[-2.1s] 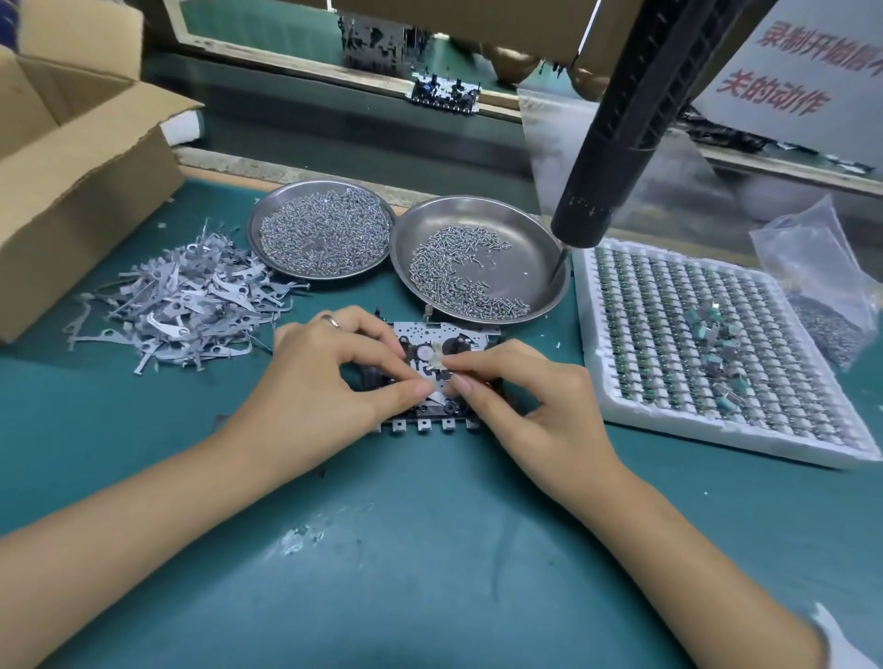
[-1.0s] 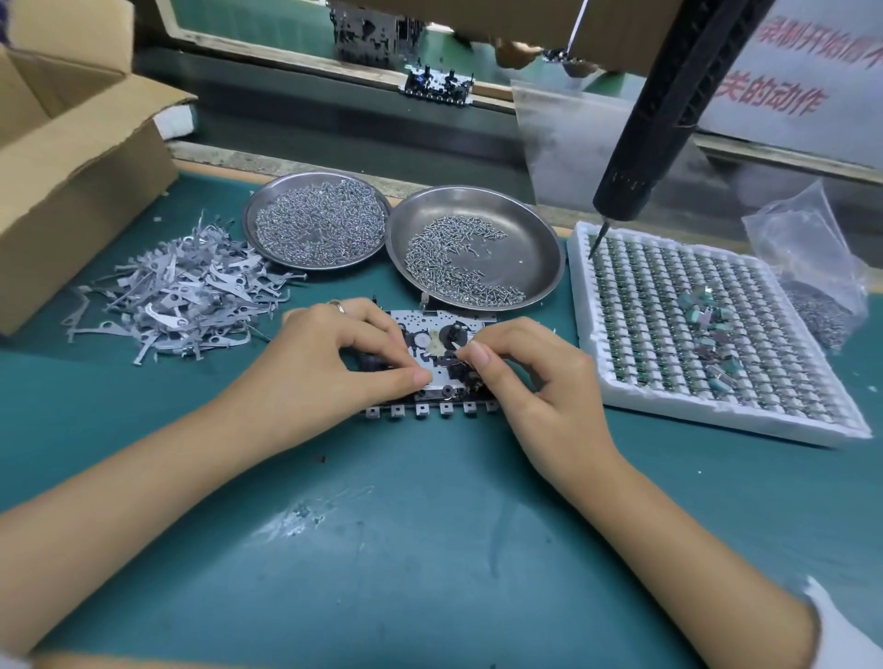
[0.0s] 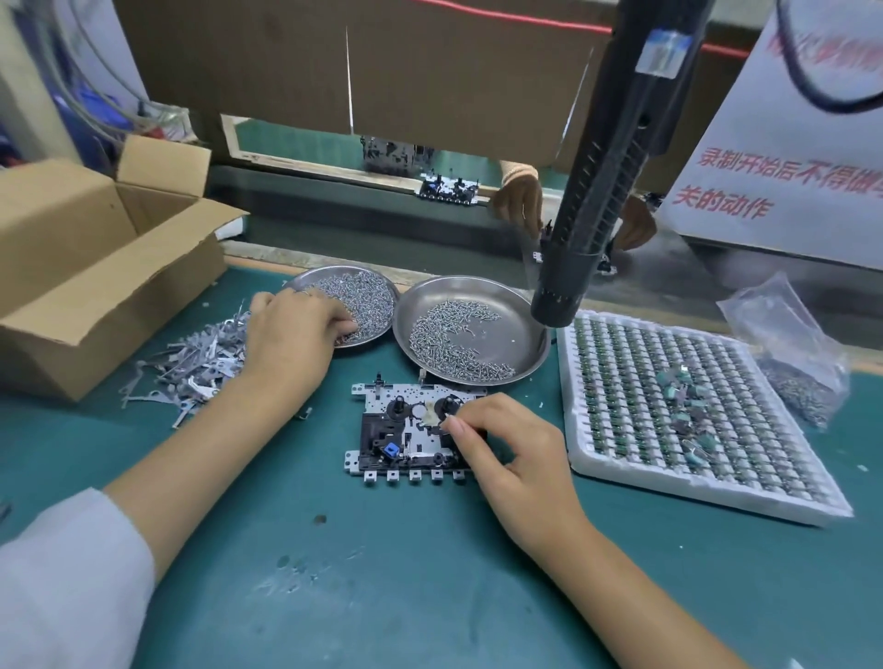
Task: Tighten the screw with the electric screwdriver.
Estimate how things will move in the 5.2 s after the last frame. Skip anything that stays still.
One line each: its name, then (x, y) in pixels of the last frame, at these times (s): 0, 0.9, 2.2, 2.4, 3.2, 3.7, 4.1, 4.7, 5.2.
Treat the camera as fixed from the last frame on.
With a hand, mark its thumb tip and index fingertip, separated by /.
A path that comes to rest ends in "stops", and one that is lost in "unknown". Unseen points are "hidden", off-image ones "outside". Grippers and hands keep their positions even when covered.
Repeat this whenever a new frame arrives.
small green and silver component: hidden hidden hidden hidden hidden hidden hidden (506, 393) (457, 394)
tiny silver screw: hidden hidden (430, 372) (429, 373) (430, 375) (426, 364) (428, 368) (448, 386) (447, 393)
left hand: (350, 310)/(347, 314) (406, 370)/(413, 364) (430, 385)/(417, 339) (429, 384)/(417, 339) (424, 384)/(438, 364) (415, 374)/(428, 351) (421, 382)/(431, 353) (437, 400)/(452, 374) (441, 403)/(453, 381)
right hand: (452, 419)/(448, 437) (480, 371)/(470, 358) (439, 372)/(441, 351) (434, 374)/(434, 354) (522, 377)/(517, 366) (673, 386)/(656, 371) (676, 389)/(661, 381) (515, 409)/(506, 381) (464, 409)/(450, 380)

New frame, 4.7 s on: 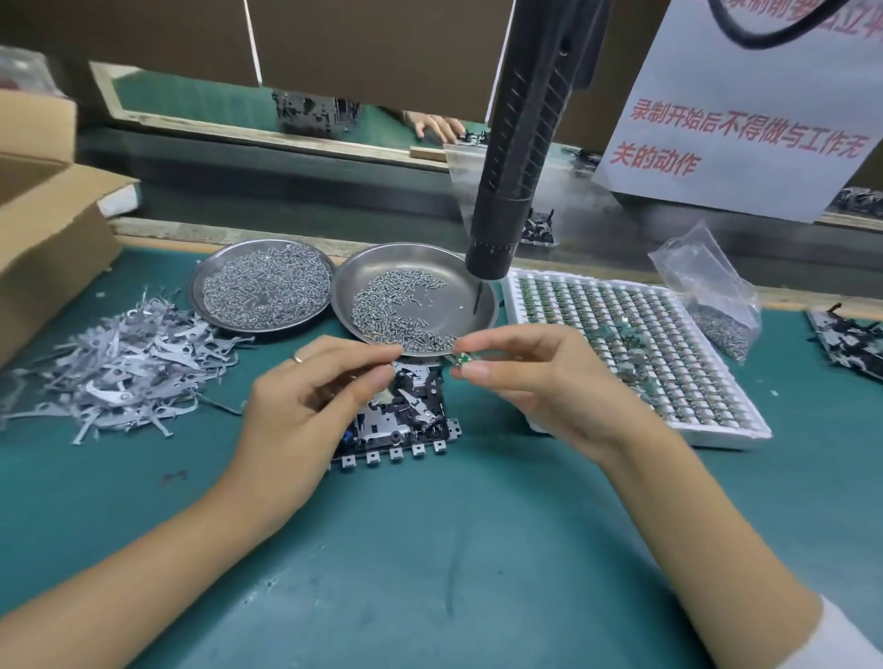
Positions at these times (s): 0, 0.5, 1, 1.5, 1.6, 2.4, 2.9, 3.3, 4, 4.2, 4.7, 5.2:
black electric screwdriver: (531, 99) (531, 99) (531, 99) (531, 99) (531, 99) (531, 99) (531, 99) (531, 99) (554, 53) (511, 76) (464, 181) (467, 196)
small green and silver component: (461, 360) (410, 367) (410, 367) (408, 373) (404, 373) (380, 425) (371, 432) (380, 427) (384, 425) (382, 425) (378, 431) (375, 431)
left hand: (389, 375)/(402, 346) (393, 378)/(404, 353) (392, 374)/(402, 351) (402, 380)/(409, 358) (402, 381)/(404, 350) (330, 353)/(349, 346) (374, 441)/(386, 397) (381, 443)/(387, 398) (384, 437)/(395, 414) (382, 437)/(394, 413) (382, 443)/(381, 418) (379, 442)/(378, 419)
right hand: (472, 375)/(460, 348) (418, 382)/(401, 353) (416, 384)/(405, 353) (409, 385)/(401, 357) (409, 387)/(398, 360) (382, 437)/(373, 426) (387, 440)/(371, 419) (391, 438)/(378, 420) (467, 140)/(577, 69) (433, 167)/(474, 128) (377, 251)/(418, 231) (376, 259)/(421, 240)

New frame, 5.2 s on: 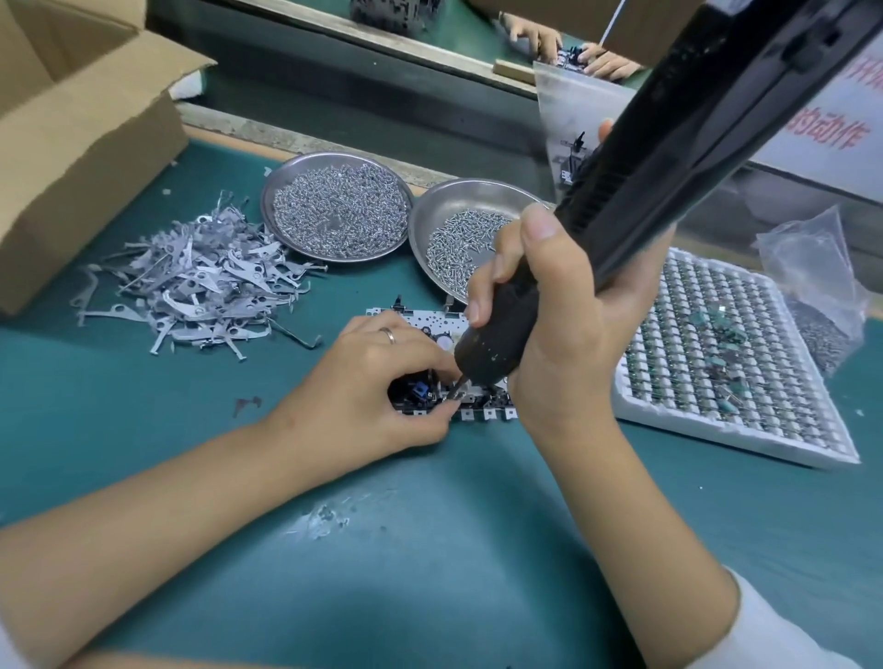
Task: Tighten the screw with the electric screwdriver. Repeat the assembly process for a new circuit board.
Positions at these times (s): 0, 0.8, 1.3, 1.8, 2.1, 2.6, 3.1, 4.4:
black electric screwdriver: (662, 152) (655, 158) (706, 163) (668, 156) (798, 10) stops
black and silver mechanism board: (441, 367) (441, 367) (441, 367) (441, 367) (441, 367) (446, 368) (438, 368) outside
left hand: (454, 403)/(454, 378) (453, 401)/(452, 379) (454, 405)/(465, 375) (452, 404)/(463, 376) (463, 402)/(465, 373) (456, 397)/(439, 376) (456, 386)/(440, 366) (453, 347)/(444, 333)
right hand: (524, 214)/(571, 196) (519, 220)/(561, 193) (574, 204)/(619, 153) (532, 210)/(587, 193) (632, 265)/(689, 224) (495, 335)/(485, 308) (462, 355)/(453, 328) (680, 471)/(680, 446)

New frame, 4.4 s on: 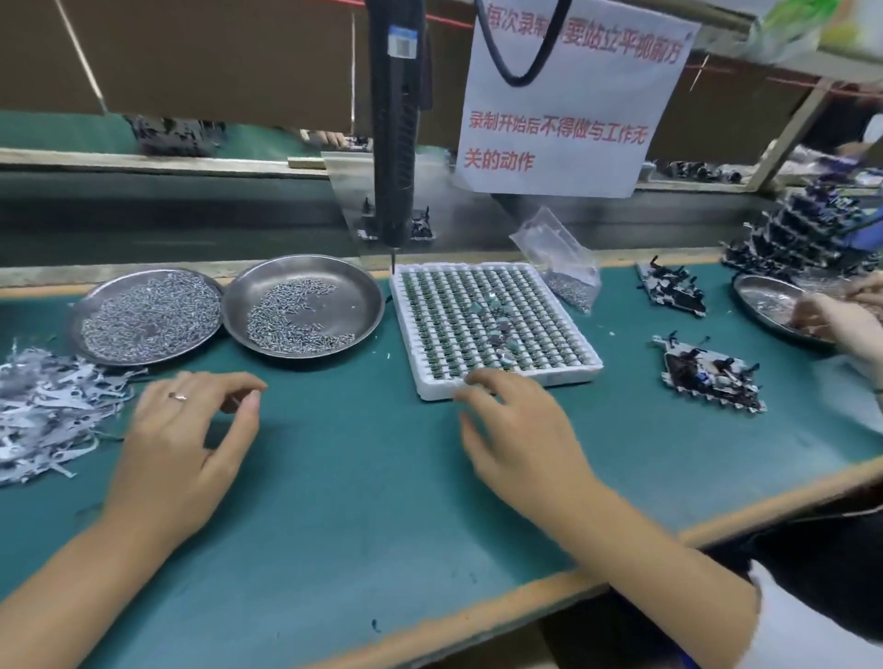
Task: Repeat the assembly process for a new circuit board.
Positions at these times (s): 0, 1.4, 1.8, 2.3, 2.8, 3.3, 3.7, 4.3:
black and silver mechanism board: (396, 223) (386, 212) (256, 285) (276, 423) (283, 412) stops
left hand: (256, 392)/(258, 386) (339, 207)/(337, 201) (224, 321)/(202, 295) (201, 438)/(185, 410) (175, 382)/(180, 355) (272, 406)/(287, 384) (284, 417)/(281, 405) (282, 425)/(276, 410)
right hand: (477, 419)/(470, 402) (337, 392)/(334, 325) (364, 326)/(362, 289) (288, 461)/(275, 408) (314, 383)/(296, 367) (307, 392)/(288, 383) (308, 400)/(293, 386) (307, 425)/(290, 404)

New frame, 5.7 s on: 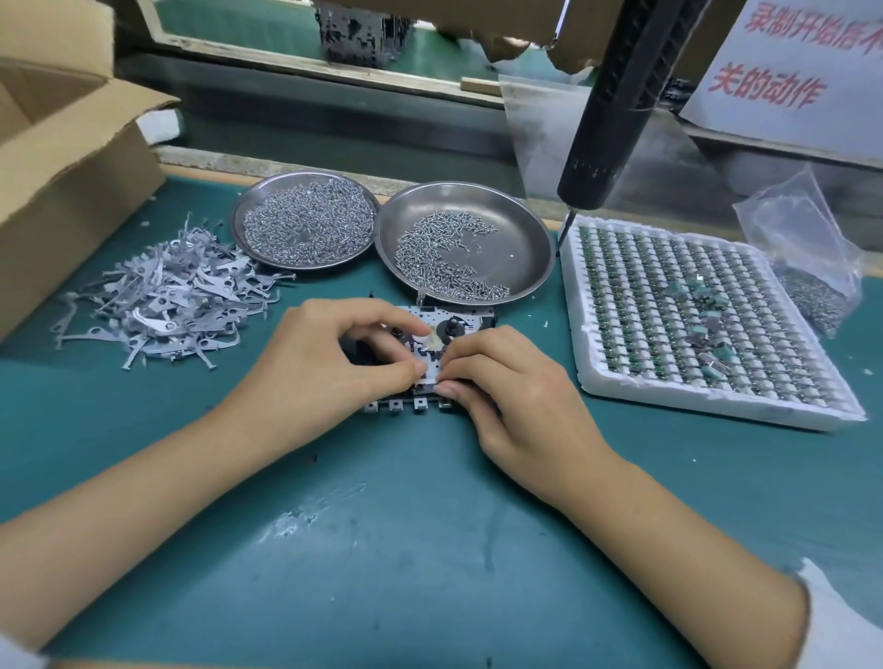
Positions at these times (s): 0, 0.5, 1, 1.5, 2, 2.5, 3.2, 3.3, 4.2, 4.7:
left hand: (425, 369)/(436, 329) (422, 377)/(441, 329) (427, 371)/(436, 330) (425, 373)/(436, 338) (424, 369)/(436, 338) (431, 374)/(436, 337) (432, 377)/(436, 343) (433, 375)/(438, 339) (324, 219)/(323, 224) (314, 223)/(316, 221)
right hand: (444, 375)/(446, 376) (444, 375)/(446, 376) (445, 380)/(442, 377) (445, 378)/(442, 376) (446, 378)/(446, 378) (463, 351)/(458, 359) (464, 346)/(453, 353) stops

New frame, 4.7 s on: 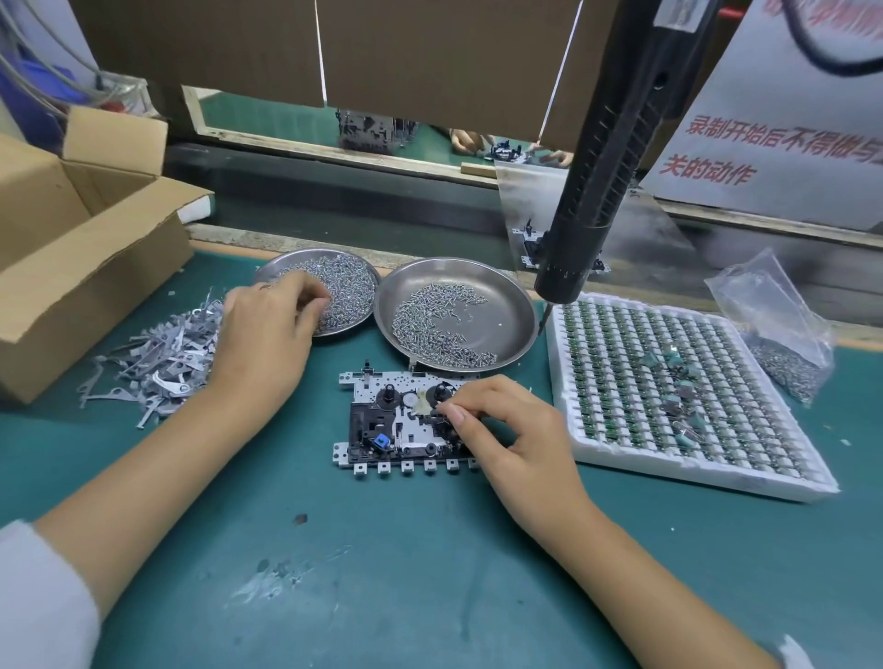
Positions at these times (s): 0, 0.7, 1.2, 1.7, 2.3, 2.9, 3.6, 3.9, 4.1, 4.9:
tiny silver screw: hidden hidden hidden hidden (429, 354) (428, 357) (431, 350) (415, 337) (416, 336) (446, 368)
left hand: (320, 297)/(322, 295) (379, 315)/(387, 329) (416, 347)/(411, 330) (427, 356)/(417, 329) (436, 363)/(425, 328) (433, 363)/(425, 328) (424, 354)/(436, 336) (412, 341)/(418, 332) (410, 340)/(419, 330) (447, 374)/(455, 352)
right hand: (450, 407)/(440, 416) (448, 345)/(447, 337) (457, 331)/(452, 326) (442, 336)/(443, 327) (436, 358)/(426, 360) (434, 359)/(426, 365) (478, 354)/(471, 361) (645, 342)/(646, 327) (645, 358)/(640, 344) (472, 388)/(458, 358)

